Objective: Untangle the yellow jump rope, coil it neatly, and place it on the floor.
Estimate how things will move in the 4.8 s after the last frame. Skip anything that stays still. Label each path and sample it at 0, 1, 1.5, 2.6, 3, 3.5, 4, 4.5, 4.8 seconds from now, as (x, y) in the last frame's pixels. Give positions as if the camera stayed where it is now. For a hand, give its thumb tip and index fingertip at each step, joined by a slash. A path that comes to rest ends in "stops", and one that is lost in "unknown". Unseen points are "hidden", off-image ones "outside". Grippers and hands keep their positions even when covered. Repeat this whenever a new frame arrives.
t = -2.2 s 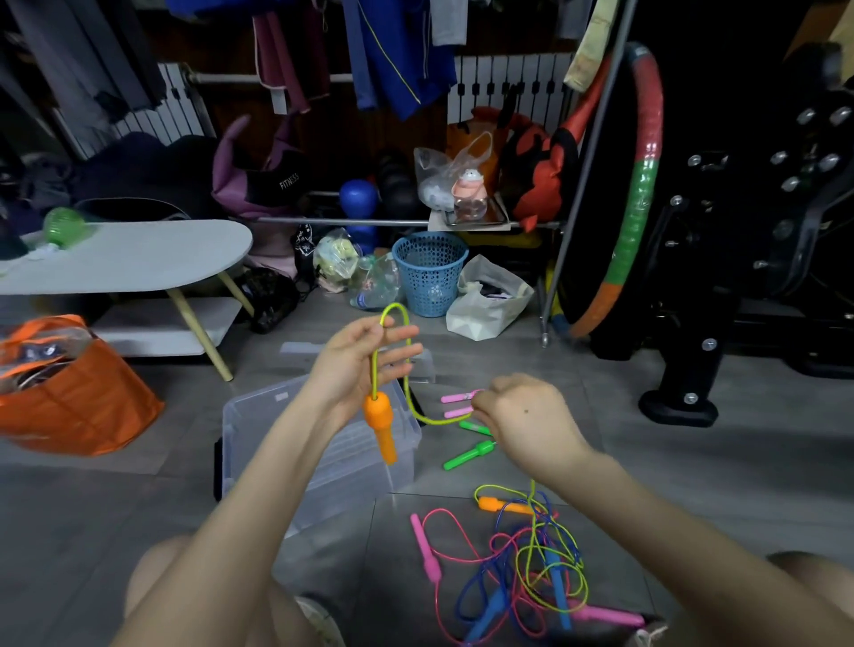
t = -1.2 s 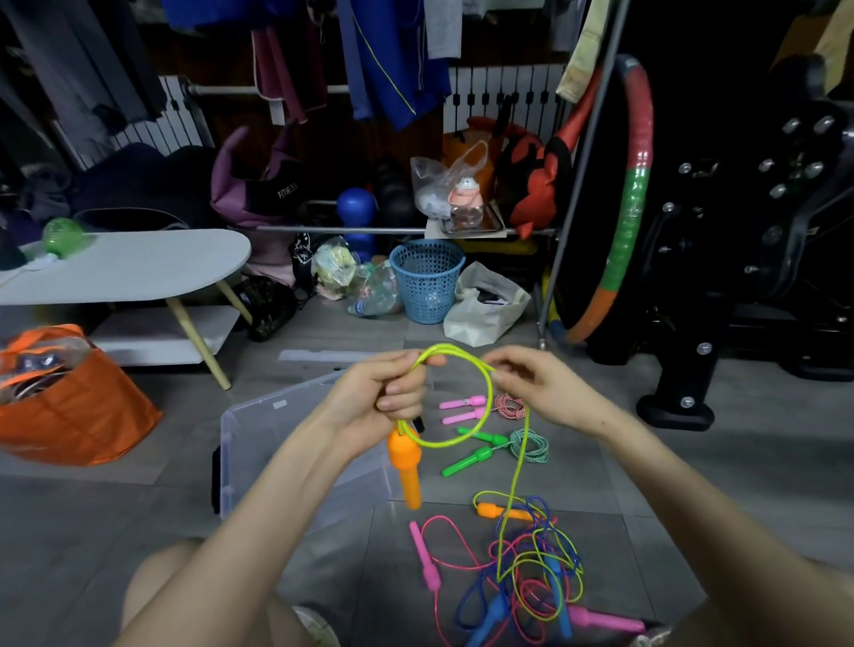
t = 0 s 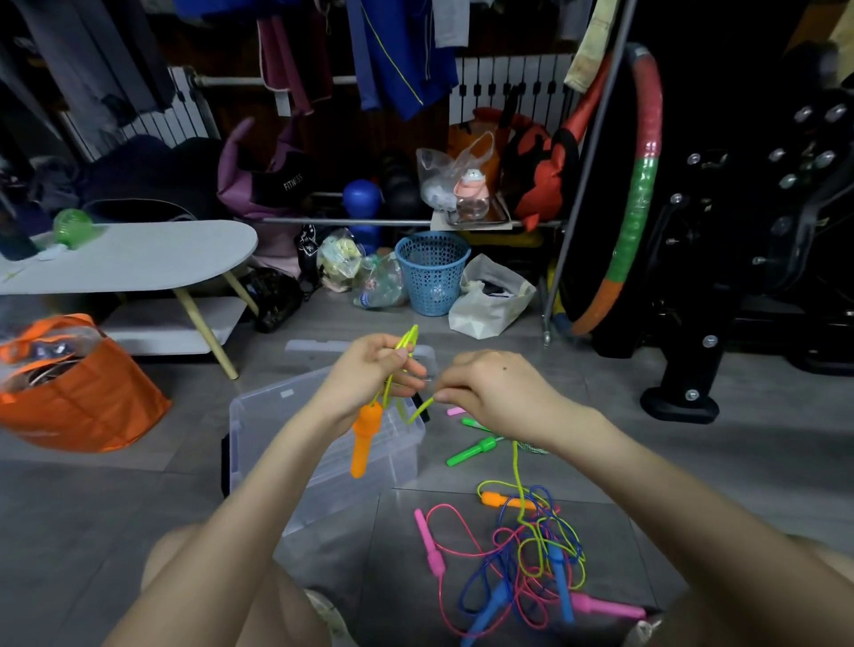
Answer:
yellow jump rope with orange handles: (395, 380) (425, 384) (376, 368) (443, 418) (408, 372) (374, 376) (380, 379) (374, 396) (378, 386)
blue jump rope: (515, 574) (515, 574) (515, 574) (515, 574) (515, 574) (491, 545) (516, 592) (469, 588) (479, 573)
left hand: (407, 348)/(414, 356) (415, 340)/(440, 341) (373, 334)/(385, 330) (449, 385)/(463, 391) (400, 333)/(416, 324) (371, 354)/(379, 346) (360, 337)/(366, 339) (377, 361)/(387, 361) (375, 356)/(384, 353)
right hand: (431, 383)/(429, 380) (518, 417)/(520, 428) (481, 420)/(477, 405) (486, 390)/(473, 376) (531, 459)/(540, 486) (513, 378)/(518, 382) (509, 441)/(516, 461) (418, 466)/(427, 476) (440, 388)/(442, 372)

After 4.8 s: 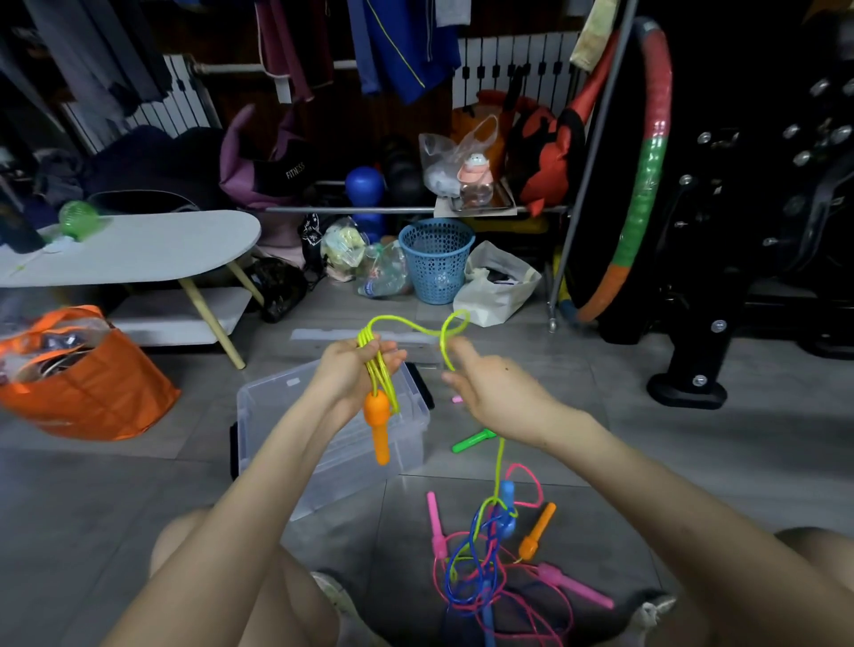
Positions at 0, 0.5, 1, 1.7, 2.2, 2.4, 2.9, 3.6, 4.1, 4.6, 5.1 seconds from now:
yellow jump rope with orange handles: (380, 372) (373, 374) (427, 409) (437, 406) (380, 372) (389, 360) (414, 386) (439, 357) (384, 354) (448, 342) (423, 326)
blue jump rope: (480, 554) (507, 554) (479, 544) (488, 543) (512, 477) (533, 487) (488, 494) (474, 473) (483, 463) (471, 469) (481, 443)
bright pink jump rope: (496, 576) (496, 576) (496, 576) (496, 576) (515, 527) (519, 530) (490, 521) (491, 512) (504, 509) (495, 512) (486, 515)
left hand: (377, 343)/(386, 339) (377, 341)/(388, 341) (431, 385)/(444, 383) (439, 365)/(447, 366) (378, 337)/(383, 333) (371, 326)/(376, 323) (414, 354)/(426, 364) (447, 326)/(443, 330) (378, 324)/(376, 322) (446, 306)/(442, 308) (409, 291)/(406, 291)
right hand: (443, 374)/(445, 358) (475, 404)/(449, 401) (451, 358)/(434, 366) (476, 416)/(486, 422) (503, 358)/(489, 368) (518, 357)/(509, 361) (445, 389)/(439, 394) (464, 425)/(461, 413) (515, 419)/(505, 405) (479, 413)/(487, 395) (486, 373)/(489, 375)

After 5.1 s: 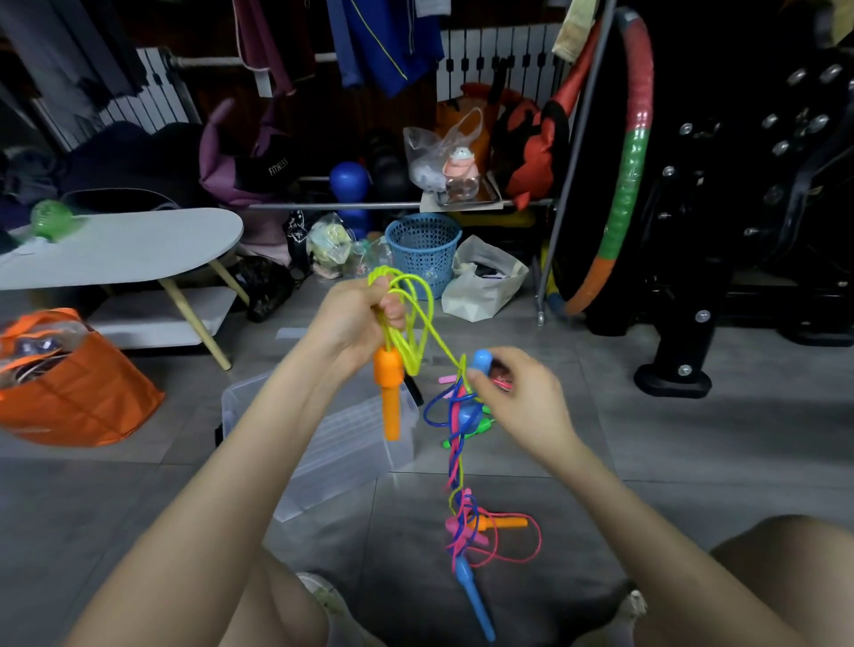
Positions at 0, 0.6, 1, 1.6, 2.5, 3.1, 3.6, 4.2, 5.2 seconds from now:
yellow jump rope with orange handles: (404, 323) (425, 356) (414, 324) (450, 317) (363, 363) (436, 384) (375, 396) (381, 336) (390, 301)
blue jump rope: (463, 440) (503, 410) (474, 395) (455, 416) (469, 380) (513, 401) (478, 390) (410, 421) (462, 534)
bright pink jump rope: (467, 514) (486, 499) (469, 491) (450, 508) (459, 472) (486, 478) (475, 495) (440, 489) (463, 540)
left hand: (390, 287)/(386, 288) (442, 338)/(434, 337) (426, 303)/(415, 301) (465, 300)/(464, 297) (373, 349)/(368, 345) (463, 368)/(450, 374) (382, 374)/(376, 382) (389, 317)/(385, 314) (398, 269)/(390, 272)
right hand: (470, 369)/(472, 371) (522, 308)/(511, 284) (555, 324)/(545, 316) (446, 388)/(482, 376) (544, 312)/(545, 333) (541, 272)/(543, 296) (629, 256)/(657, 267) (585, 367)/(578, 385) (508, 284)/(506, 293)

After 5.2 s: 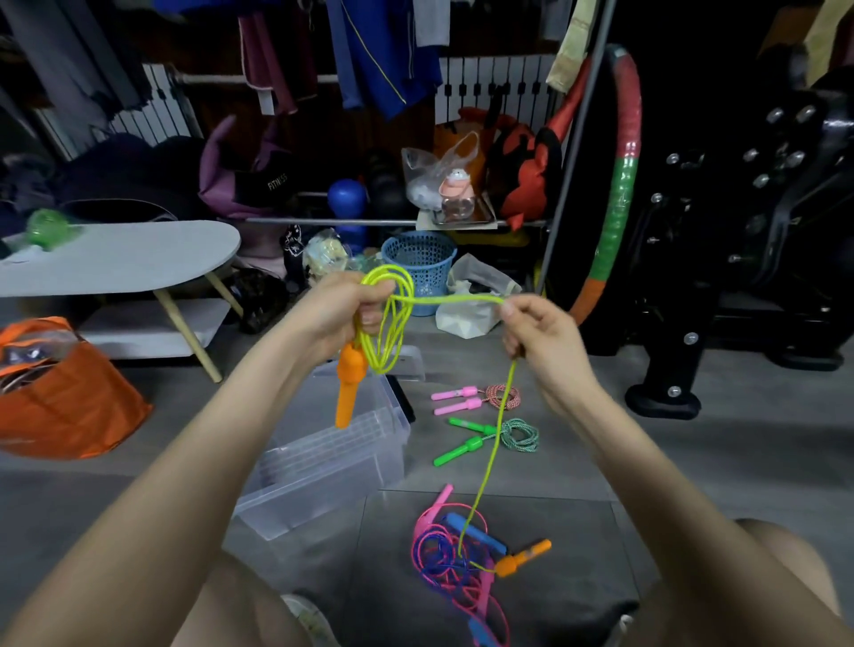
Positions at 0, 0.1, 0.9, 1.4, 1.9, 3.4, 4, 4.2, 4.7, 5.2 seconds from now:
yellow jump rope with orange handles: (384, 320) (389, 338) (367, 336) (356, 348) (358, 399) (361, 359) (367, 375) (382, 388) (407, 411) (414, 418)
left hand: (394, 289)/(386, 292) (401, 308)/(393, 309) (344, 286)/(350, 290) (346, 315)/(353, 316) (366, 365)/(373, 379) (360, 327)/(366, 330) (371, 343)/(376, 356) (384, 358)/(390, 379) (419, 378)/(425, 395) (418, 376)/(430, 388)
right hand: (500, 306)/(498, 315) (507, 278)/(503, 286) (508, 427)/(503, 445) (485, 355)/(482, 356) (405, 403)/(400, 405) (467, 372)/(468, 382) (413, 421)/(422, 434) (398, 398)/(394, 396) (406, 390)/(426, 369) (483, 381)/(467, 373)

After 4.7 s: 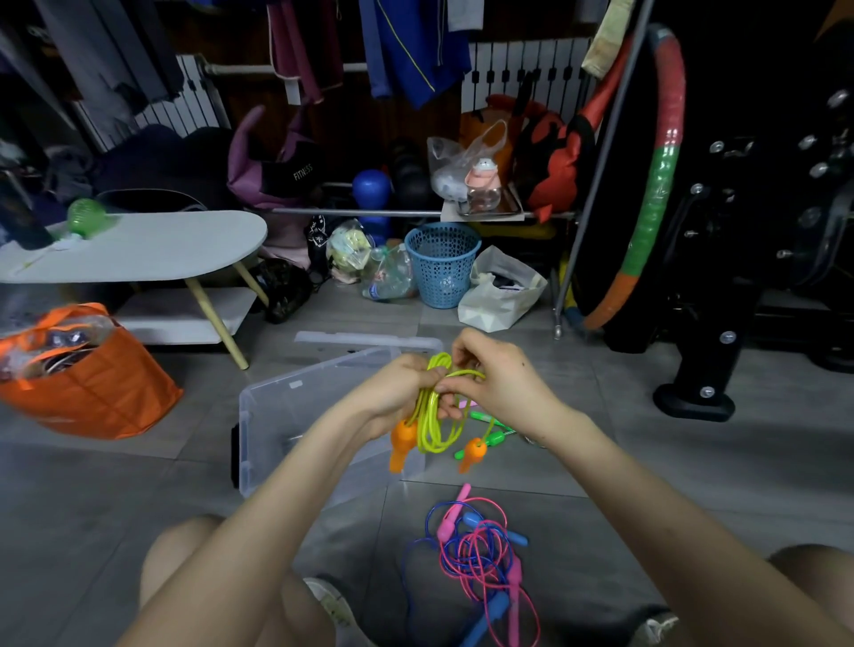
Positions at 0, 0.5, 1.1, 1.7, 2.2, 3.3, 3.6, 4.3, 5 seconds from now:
yellow jump rope with orange handles: (438, 406) (445, 413) (401, 356) (412, 378) (438, 362) (474, 379) (475, 387) (422, 333) (377, 343)
left hand: (449, 373)/(456, 390) (453, 371)/(463, 384) (400, 327)/(399, 325) (404, 342)/(397, 342) (431, 335)/(427, 325) (465, 345)/(475, 351) (486, 355)/(482, 364) (409, 294)/(411, 305) (347, 322)/(346, 328)
right hand: (436, 384)/(458, 364) (514, 377)/(498, 369) (511, 434)/(518, 430) (530, 312)/(560, 293) (464, 353)/(464, 343) (546, 353)/(550, 399) (527, 302)/(489, 326) (456, 417)/(437, 425) (554, 379)/(558, 400)

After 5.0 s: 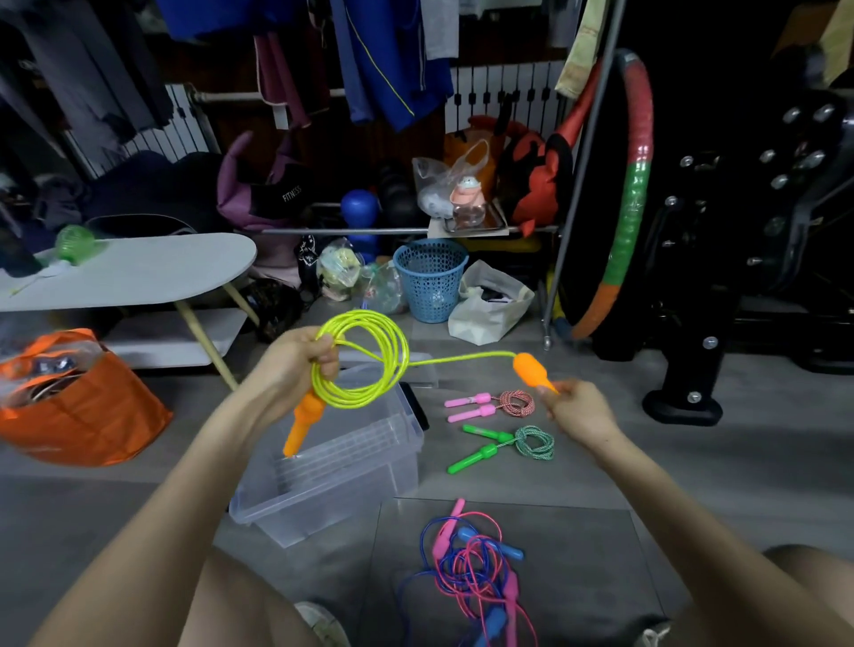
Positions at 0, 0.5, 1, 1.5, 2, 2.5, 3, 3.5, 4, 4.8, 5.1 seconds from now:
yellow jump rope with orange handles: (360, 359) (399, 408) (390, 402) (403, 399) (405, 388) (436, 379) (446, 380) (450, 366) (432, 352) (384, 377) (414, 383)
left hand: (331, 340)/(329, 345) (398, 378)/(391, 390) (383, 361)/(367, 369) (418, 350)/(406, 375) (391, 329)/(382, 361) (397, 331)/(397, 348) (422, 324)/(413, 341) (430, 308)/(414, 321) (406, 292)/(392, 308) (353, 325)/(341, 343) (390, 336)/(383, 350)
right hand: (536, 388)/(540, 409) (486, 342)/(469, 328) (505, 323)/(504, 322) (435, 385)/(437, 357) (506, 388)/(511, 364) (448, 360)/(466, 352) (456, 365)/(479, 342) (550, 344)/(544, 318) (463, 435)/(436, 409) (503, 445)/(509, 438) (512, 408)/(516, 390)

